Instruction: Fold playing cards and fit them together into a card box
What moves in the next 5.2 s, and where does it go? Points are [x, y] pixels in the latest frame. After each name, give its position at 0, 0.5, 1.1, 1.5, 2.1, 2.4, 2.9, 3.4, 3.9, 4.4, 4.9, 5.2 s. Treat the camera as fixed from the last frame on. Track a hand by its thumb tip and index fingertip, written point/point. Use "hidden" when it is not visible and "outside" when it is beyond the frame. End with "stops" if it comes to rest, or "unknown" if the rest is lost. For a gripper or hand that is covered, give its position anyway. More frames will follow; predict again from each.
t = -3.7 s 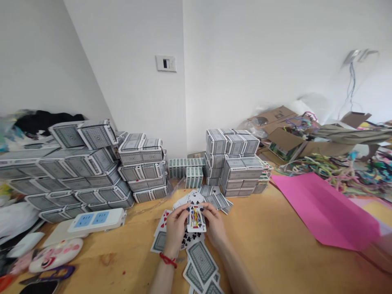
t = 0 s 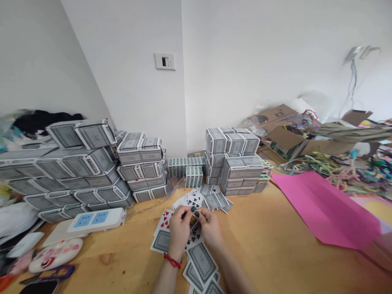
left hand: [193, 210]/[194, 214] [191, 209]/[192, 214] [190, 209]/[191, 213] [188, 208]/[189, 213] [189, 209]/[190, 212] [189, 209]/[189, 211] [188, 208]/[189, 212] [186, 207]/[187, 209] [191, 210]/[192, 209] [193, 211]/[194, 214] [196, 214]/[197, 213] [196, 213]/[196, 216]
right hand: [195, 213]/[194, 218] [195, 213]/[195, 219] [195, 215]/[192, 217] [196, 216]/[190, 213] [197, 217]/[190, 213] [198, 219]/[189, 213] [197, 219]/[188, 214] [196, 217]/[190, 212] [198, 210]/[198, 212] [199, 211]/[200, 214] stops

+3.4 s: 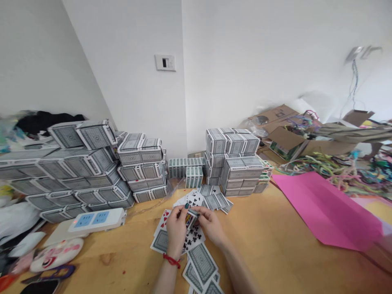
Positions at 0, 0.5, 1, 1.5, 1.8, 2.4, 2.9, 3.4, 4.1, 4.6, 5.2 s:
jack playing card: [191, 219] [194, 219] [194, 222] [199, 222] [199, 223] [196, 217] [202, 213] [200, 206] [195, 213] stops
left hand: [186, 207]/[187, 210] [191, 211]/[192, 210] [192, 212]/[194, 214] [196, 214]/[197, 213] [196, 214]/[196, 217] [191, 210]/[192, 209] [201, 219]/[196, 222] [197, 212]/[192, 217] [191, 211]/[191, 210] [188, 211]/[189, 209] [189, 212]/[189, 214]
right hand: [196, 217]/[190, 212] [198, 210]/[198, 213] [199, 211]/[200, 215] [200, 209]/[201, 214] [200, 208]/[203, 215] [199, 209]/[199, 209] [205, 207]/[206, 205] [203, 208]/[202, 206] [201, 207]/[197, 205] [201, 209]/[197, 206] [201, 209]/[196, 208]

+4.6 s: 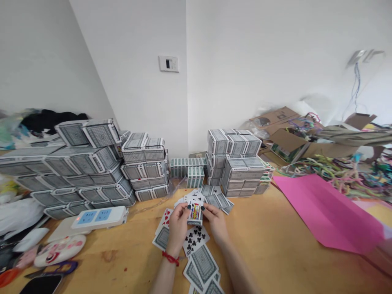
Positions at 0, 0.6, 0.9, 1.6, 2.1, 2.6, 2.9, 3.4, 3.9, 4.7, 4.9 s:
right hand: [202, 209]/[198, 206] [203, 209]/[198, 207] [203, 209]/[198, 207] [203, 209]/[198, 204] [203, 210]/[199, 207] [205, 212]/[202, 208] [204, 212]/[202, 210] [204, 207]/[204, 213] [201, 208]/[200, 213] [196, 212]/[197, 216] [196, 212]/[197, 217]

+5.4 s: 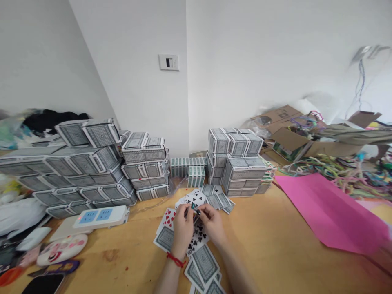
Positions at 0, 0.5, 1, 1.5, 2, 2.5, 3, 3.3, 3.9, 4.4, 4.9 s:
jack playing card: [195, 215] [196, 216] [201, 219] [194, 216] [197, 218] [197, 219] [196, 218] [197, 218] [199, 216] [200, 217] [204, 215]
left hand: [192, 209]/[193, 208] [194, 209]/[194, 213] [198, 212]/[198, 212] [190, 210]/[193, 208] [194, 212]/[195, 212] [194, 211]/[196, 209] [194, 210]/[193, 209] [193, 209]/[195, 207] [195, 214]/[198, 212] [197, 214]/[198, 213] [199, 215]/[203, 210]
right hand: [198, 212]/[198, 213] [199, 212]/[200, 214] [203, 210]/[204, 214] [197, 210]/[196, 212] [199, 209]/[199, 214] [200, 209]/[201, 213] [200, 209]/[202, 214] [203, 207]/[205, 214] [204, 206]/[203, 212] [202, 208]/[202, 210] [207, 206]/[205, 207]

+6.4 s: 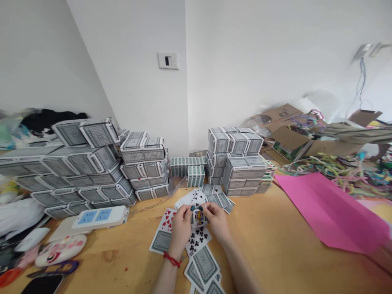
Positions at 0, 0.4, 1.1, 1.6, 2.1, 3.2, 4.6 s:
left hand: [193, 209]/[195, 213] [194, 210]/[195, 208] [196, 211]/[197, 210] [195, 217]/[200, 207] [196, 214]/[199, 211] [196, 209]/[197, 205] [197, 212]/[199, 211]
right hand: [202, 208]/[202, 211] [202, 207]/[202, 207] [200, 212]/[197, 212] [204, 208]/[200, 206] [202, 209]/[200, 205] [208, 204]/[207, 203] [201, 208]/[201, 211]

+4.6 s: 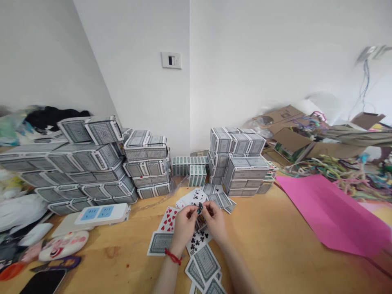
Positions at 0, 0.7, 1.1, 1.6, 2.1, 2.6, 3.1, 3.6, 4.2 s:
left hand: [199, 211]/[200, 210] [196, 215]/[196, 208] [200, 211]/[199, 210] [193, 209]/[195, 208] [195, 212]/[197, 202] [192, 213]/[198, 201] [198, 210]/[200, 206] [198, 209]/[200, 210] [201, 212]/[202, 211]

